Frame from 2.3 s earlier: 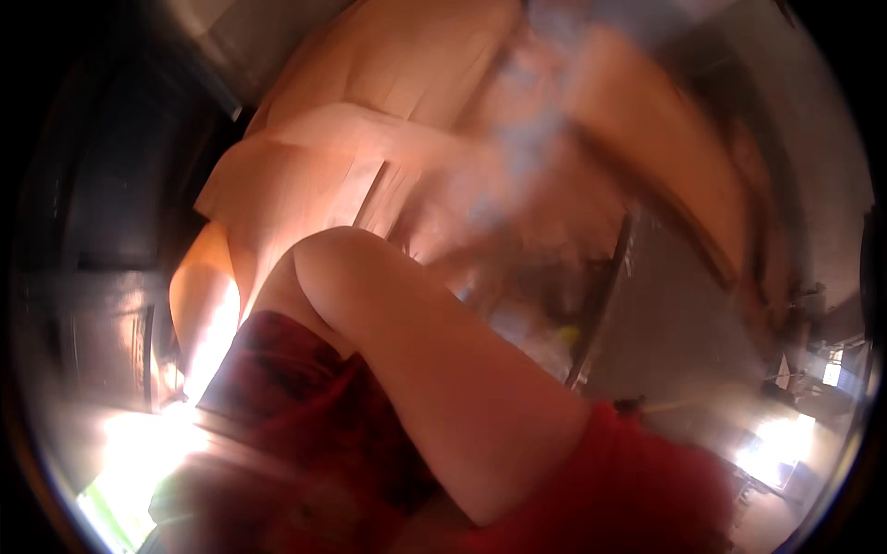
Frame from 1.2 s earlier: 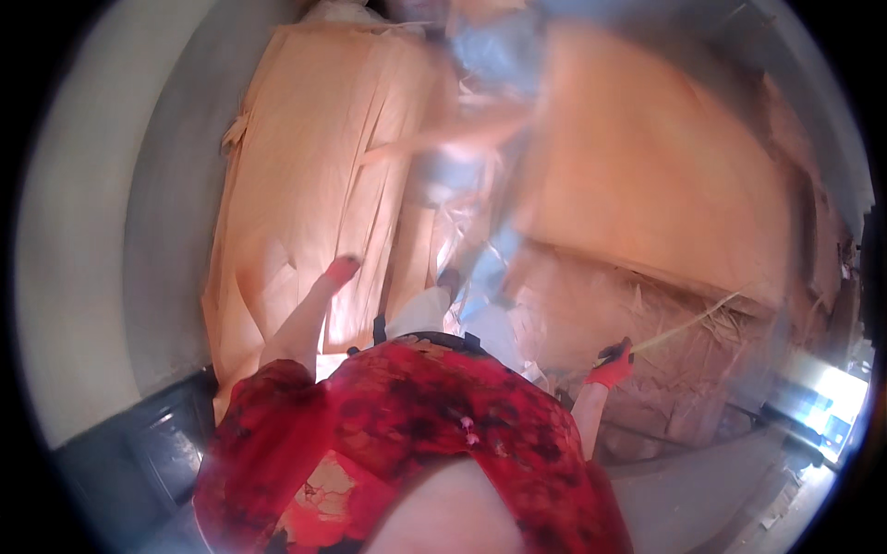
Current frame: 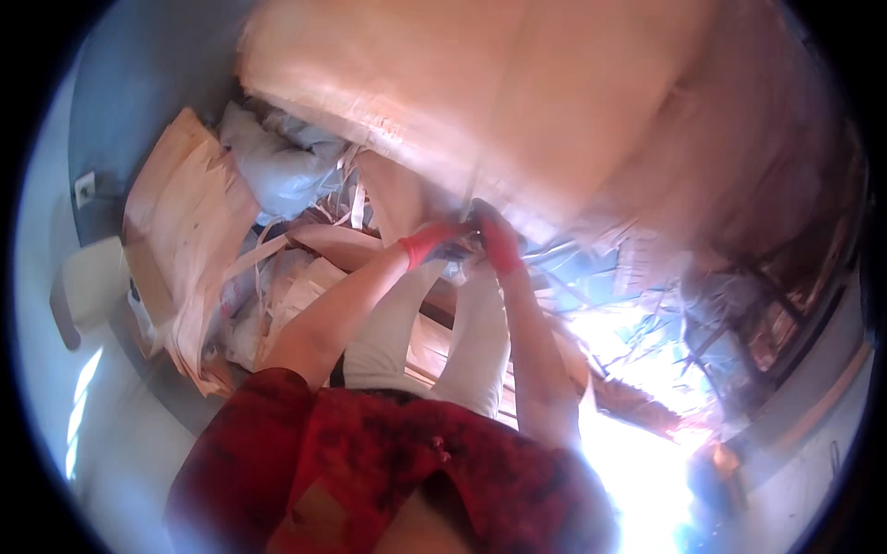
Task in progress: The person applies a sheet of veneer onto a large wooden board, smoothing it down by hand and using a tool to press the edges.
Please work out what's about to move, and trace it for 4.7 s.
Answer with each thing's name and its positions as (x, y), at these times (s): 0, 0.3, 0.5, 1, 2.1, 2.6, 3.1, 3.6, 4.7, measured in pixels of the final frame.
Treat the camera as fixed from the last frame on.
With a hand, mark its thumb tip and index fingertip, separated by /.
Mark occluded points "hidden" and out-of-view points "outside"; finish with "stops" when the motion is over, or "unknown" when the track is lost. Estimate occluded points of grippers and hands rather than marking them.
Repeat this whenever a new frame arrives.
large veneer sheet: (485, 76) (485, 76) (485, 76) (485, 76) outside outside outside (433, 26) outside
long thin yellowish strip: (492, 125) (476, 97) hidden hidden hidden hidden hidden hidden hidden
small knife: hidden hidden hidden hidden (447, 170) (439, 167) (429, 212) (365, 155) hidden
left hand: (463, 228)/(470, 223) (457, 189)/(457, 186) (475, 185)/(475, 186) (541, 123)/(529, 118) (398, 64)/(399, 65) (343, 67)/(347, 68) (347, 80)/(354, 83) (320, 159)/(333, 163) (447, 147)/(456, 140)
right hand: (483, 212)/(487, 196) (562, 197)/(582, 190) (576, 185)/(599, 182) (511, 152)/(521, 143) (434, 168)/(443, 163) (413, 166)/(434, 148) (422, 187)/(438, 170) (356, 155)/(379, 126) (470, 107)/(485, 103)

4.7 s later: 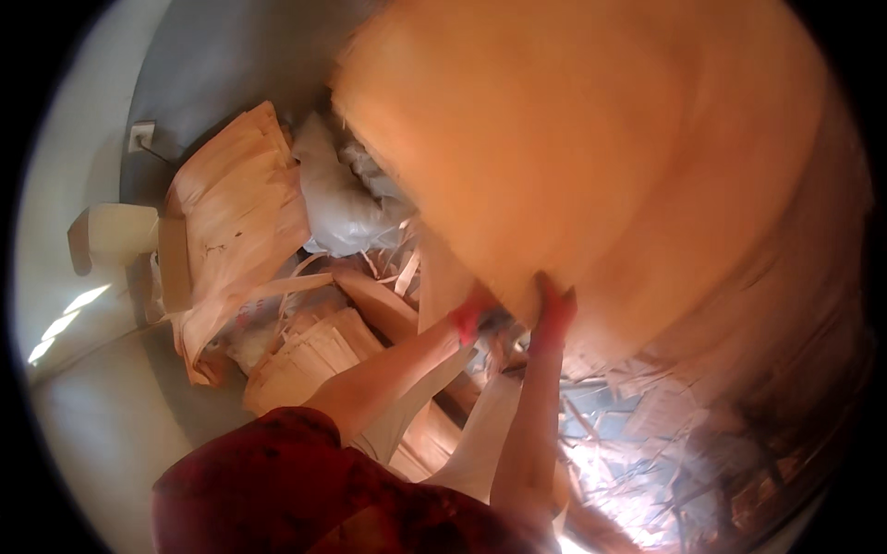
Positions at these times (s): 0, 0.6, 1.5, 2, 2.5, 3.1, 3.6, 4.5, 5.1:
large veneer sheet: (541, 138) (616, 53) (801, 234) hidden hidden hidden hidden hidden hidden
small knife: hidden (575, 444) outside hidden hidden hidden outside outside outside
left hand: (507, 300)/(518, 290) (401, 249)/(441, 250) (504, 301)/(536, 296) (670, 329)/(692, 328) unknown
right hand: (543, 277)/(557, 269) (621, 374)/(639, 349) outside unknown

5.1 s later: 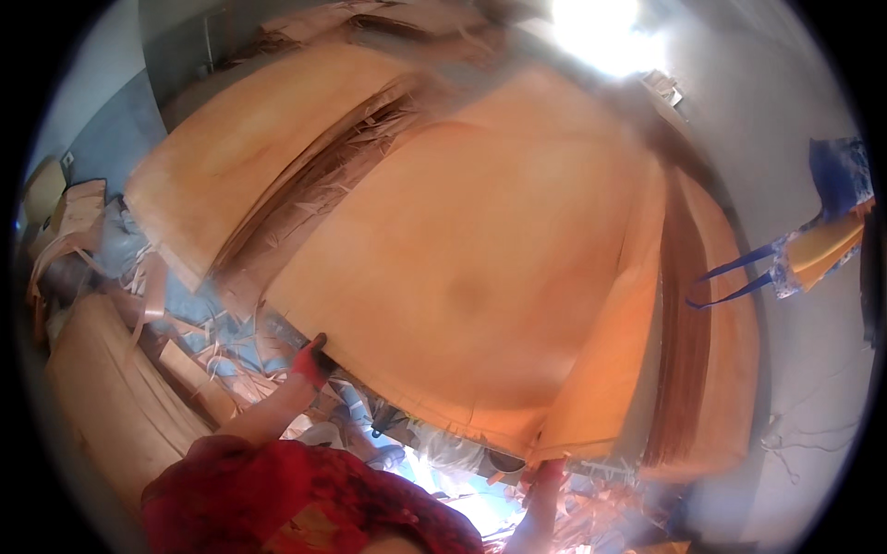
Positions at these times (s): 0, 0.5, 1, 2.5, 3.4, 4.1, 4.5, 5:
large veneer sheet: (478, 263) (486, 267) (504, 272) (556, 327) (530, 355) stops
left hand: (319, 336)/(325, 330) (341, 346)/(345, 342) (351, 348)/(365, 363) (439, 385)/(451, 357) (460, 393)/(471, 368) (552, 431)/(553, 413) (540, 426)/(546, 412) (549, 428)/(555, 416)
right hand: (558, 433)/(556, 430) (570, 422)/(574, 419) (584, 436)/(590, 432) (579, 455)/(586, 448) (592, 429)/(603, 421) (518, 450)/(529, 438) (560, 445)/(568, 435) (549, 439)/(561, 430)

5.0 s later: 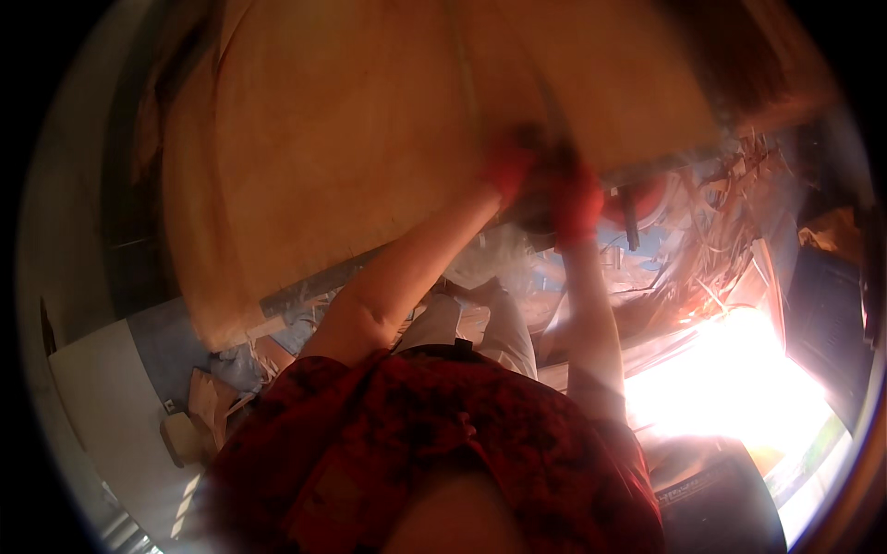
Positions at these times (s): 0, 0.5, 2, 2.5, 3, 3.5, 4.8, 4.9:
left hand: (544, 152)/(542, 130) (540, 145)/(539, 129) (569, 176)/(569, 134) (570, 172)/(574, 135) (562, 171)/(573, 134) (455, 313)/(460, 314) (396, 352)/(397, 346) (387, 352)/(389, 345)
right hand: (554, 166)/(564, 142) (559, 161)/(572, 135) (445, 352)/(421, 326) (496, 317)/(486, 307) (531, 286)/(527, 259) (509, 374)/(503, 368) (424, 343)/(420, 336) (437, 336)/(432, 332)

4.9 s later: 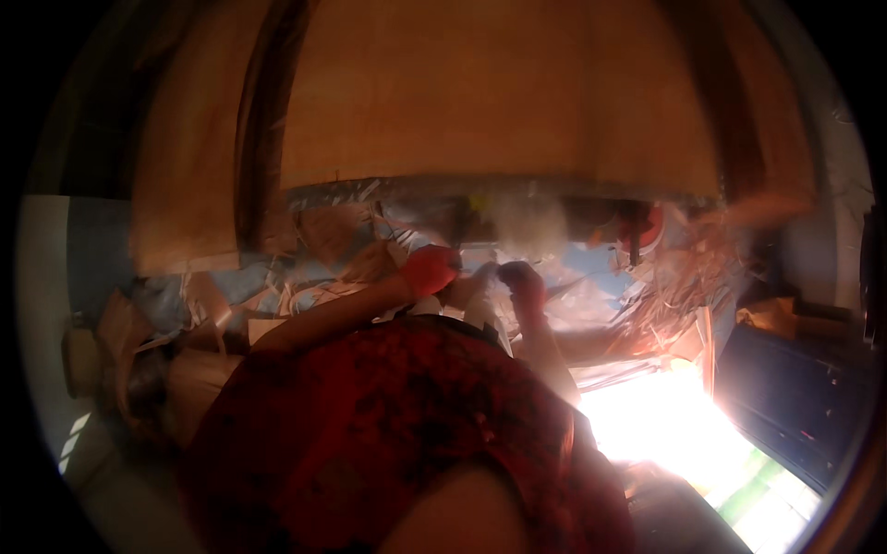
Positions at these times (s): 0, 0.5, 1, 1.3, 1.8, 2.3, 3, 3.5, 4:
white tape strip: hidden (490, 270) (572, 272) (610, 215) (540, 232) (461, 252) (494, 233) (553, 166) (515, 161)
left hand: (457, 275)/(456, 271) (495, 246)/(504, 233) (551, 250)/(551, 251) (570, 218)/(570, 218) (574, 205)/(562, 198) (355, 299)/(349, 295) (502, 210)/(498, 204) (542, 186)/(541, 157) (538, 125)/(539, 130)
right hand: (505, 274)/(499, 270) (508, 268)/(503, 261) (594, 272)/(591, 279) (675, 243)/(680, 220) (579, 239)/(574, 216) (579, 234)/(578, 220) (515, 232)/(507, 215) (542, 188)/(541, 182) (584, 119)/(583, 109)

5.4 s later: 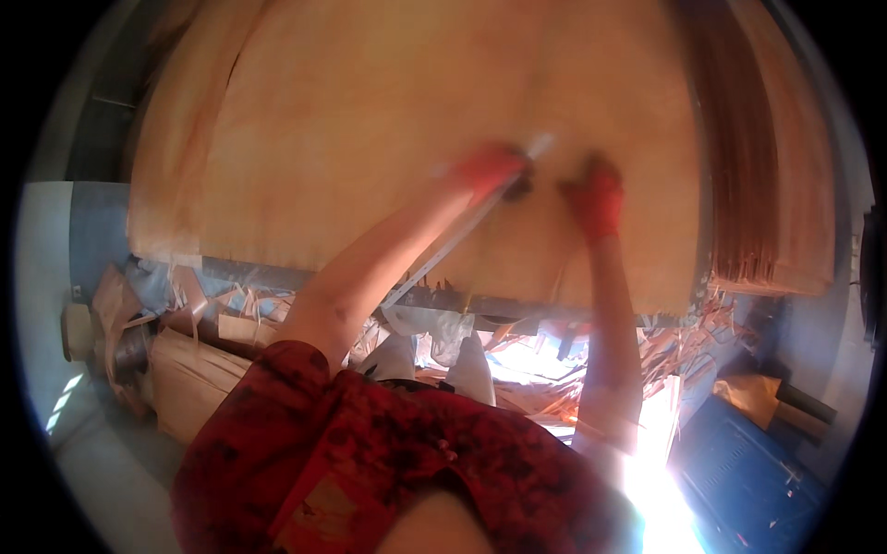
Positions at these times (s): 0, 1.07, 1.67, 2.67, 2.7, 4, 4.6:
white tape strip: (457, 238) (419, 279) (446, 237) (449, 237) (447, 237) (405, 296) (407, 297)
left hand: (527, 163)/(528, 172) (533, 217)/(529, 214) (527, 295)/(542, 284) (556, 279)/(544, 278) (556, 279)/(544, 278) (538, 268)/(527, 264) (538, 262)/(546, 250)
right hand: (562, 184)/(595, 150) (586, 219)/(613, 188) (550, 299)/(595, 278) (550, 288)/(599, 276) (550, 288)/(597, 276) (546, 300)/(550, 270) (549, 294)/(553, 269)

